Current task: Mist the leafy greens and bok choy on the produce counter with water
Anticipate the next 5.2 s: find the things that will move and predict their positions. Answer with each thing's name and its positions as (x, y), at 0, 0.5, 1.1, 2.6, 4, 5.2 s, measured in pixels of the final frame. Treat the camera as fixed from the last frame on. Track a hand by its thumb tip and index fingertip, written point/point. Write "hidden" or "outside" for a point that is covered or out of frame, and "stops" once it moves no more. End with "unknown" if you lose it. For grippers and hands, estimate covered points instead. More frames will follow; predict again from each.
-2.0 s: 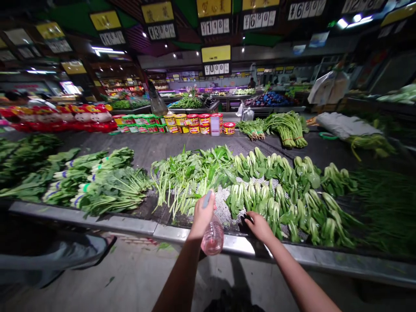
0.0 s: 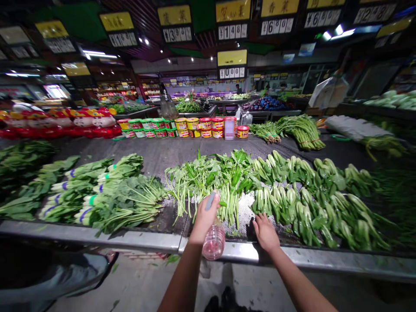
clear pink spray bottle with grey trigger: (214, 236) (205, 236) (190, 235) (182, 248) (188, 237) (174, 215)
left hand: (218, 196)/(221, 201) (211, 198)/(214, 202) (200, 195)/(203, 198) (199, 211)/(201, 219) (197, 199)/(200, 206) (178, 179)/(182, 188)

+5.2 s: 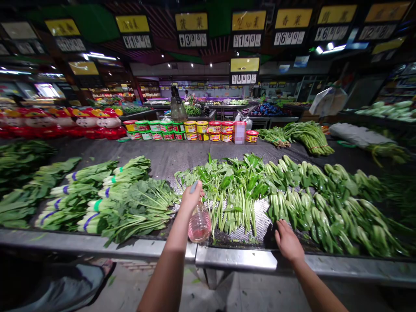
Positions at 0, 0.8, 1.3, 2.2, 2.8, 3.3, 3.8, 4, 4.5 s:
clear pink spray bottle with grey trigger: (199, 219) (192, 224) (190, 233) (182, 244) (179, 251) (176, 270) (179, 276) (180, 278) (188, 269)
left hand: (202, 181)/(203, 192) (195, 184)/(197, 195) (192, 191)/(195, 201) (182, 201)/(185, 212) (179, 207)/(182, 217) (181, 219)/(182, 232) unknown

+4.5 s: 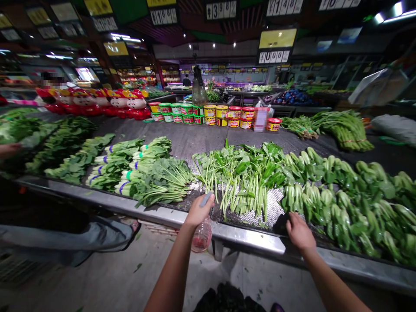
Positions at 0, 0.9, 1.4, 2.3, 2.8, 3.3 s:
clear pink spray bottle with grey trigger: (202, 231) (206, 234) (209, 238) (228, 200) (230, 190) (237, 186)
left hand: (214, 195)/(215, 203) (221, 198)/(222, 204) (227, 204)/(224, 214) (242, 171)/(237, 165) (244, 162)/(242, 167) (253, 161)/(250, 167)

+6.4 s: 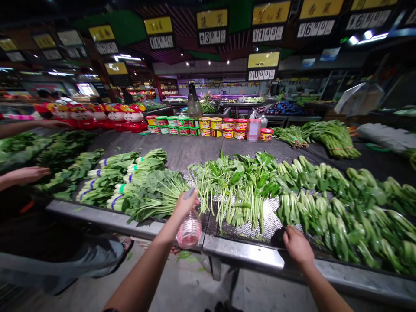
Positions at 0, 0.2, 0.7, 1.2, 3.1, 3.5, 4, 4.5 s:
clear pink spray bottle with grey trigger: (191, 224) (190, 228) (191, 232) hidden (232, 229) (234, 214) (234, 197) (251, 199)

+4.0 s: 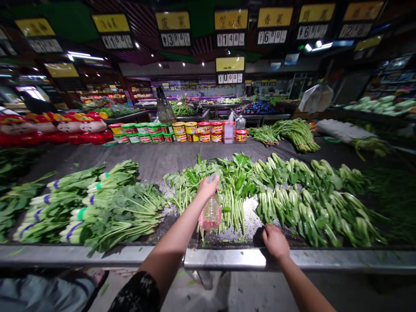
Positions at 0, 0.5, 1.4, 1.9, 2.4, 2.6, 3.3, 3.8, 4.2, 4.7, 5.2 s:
clear pink spray bottle with grey trigger: (211, 209) (227, 208) (242, 212) (243, 224) (245, 242) (244, 243) (248, 249) (260, 240) (260, 240) (270, 215) (268, 196)
left hand: (220, 176)/(220, 184) (236, 175)/(236, 181) (252, 179)/(250, 188) (252, 189)/(252, 196) (259, 206)/(256, 212) (258, 206)/(255, 212) (267, 215)/(262, 225) (278, 208)/(275, 216) (277, 207)/(273, 209) (284, 184)/(282, 192) (279, 167)/(276, 175)
right hand: (265, 231)/(264, 229) (266, 229)/(263, 229) (267, 229)/(263, 230) (267, 230)/(262, 217) (287, 221)/(283, 209) (296, 219)/(294, 208) (310, 221)/(312, 214) (308, 221)/(311, 214) (308, 220)/(310, 213) stops

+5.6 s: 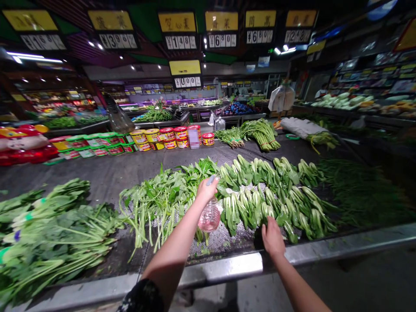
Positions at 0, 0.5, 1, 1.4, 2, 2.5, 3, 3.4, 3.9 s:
clear pink spray bottle with grey trigger: (209, 212) (206, 222) (210, 232) (220, 231) (238, 241) (239, 245) (230, 240) (227, 238) (247, 222)
left hand: (218, 178)/(217, 187) (214, 186)/(214, 192) (220, 194)/(220, 199) (230, 194)/(230, 201) (248, 202)/(246, 210) (252, 206)/(250, 213) (245, 202)/(245, 210) (241, 202)/(241, 210) (253, 188)/(252, 197)
right hand: (265, 225)/(268, 217) (266, 227)/(268, 218) (267, 227)/(268, 217) (275, 222)/(275, 212) (286, 221)/(286, 213) (288, 222)/(289, 213) (288, 223)/(289, 215) (288, 223)/(290, 215) (287, 221)/(286, 212)

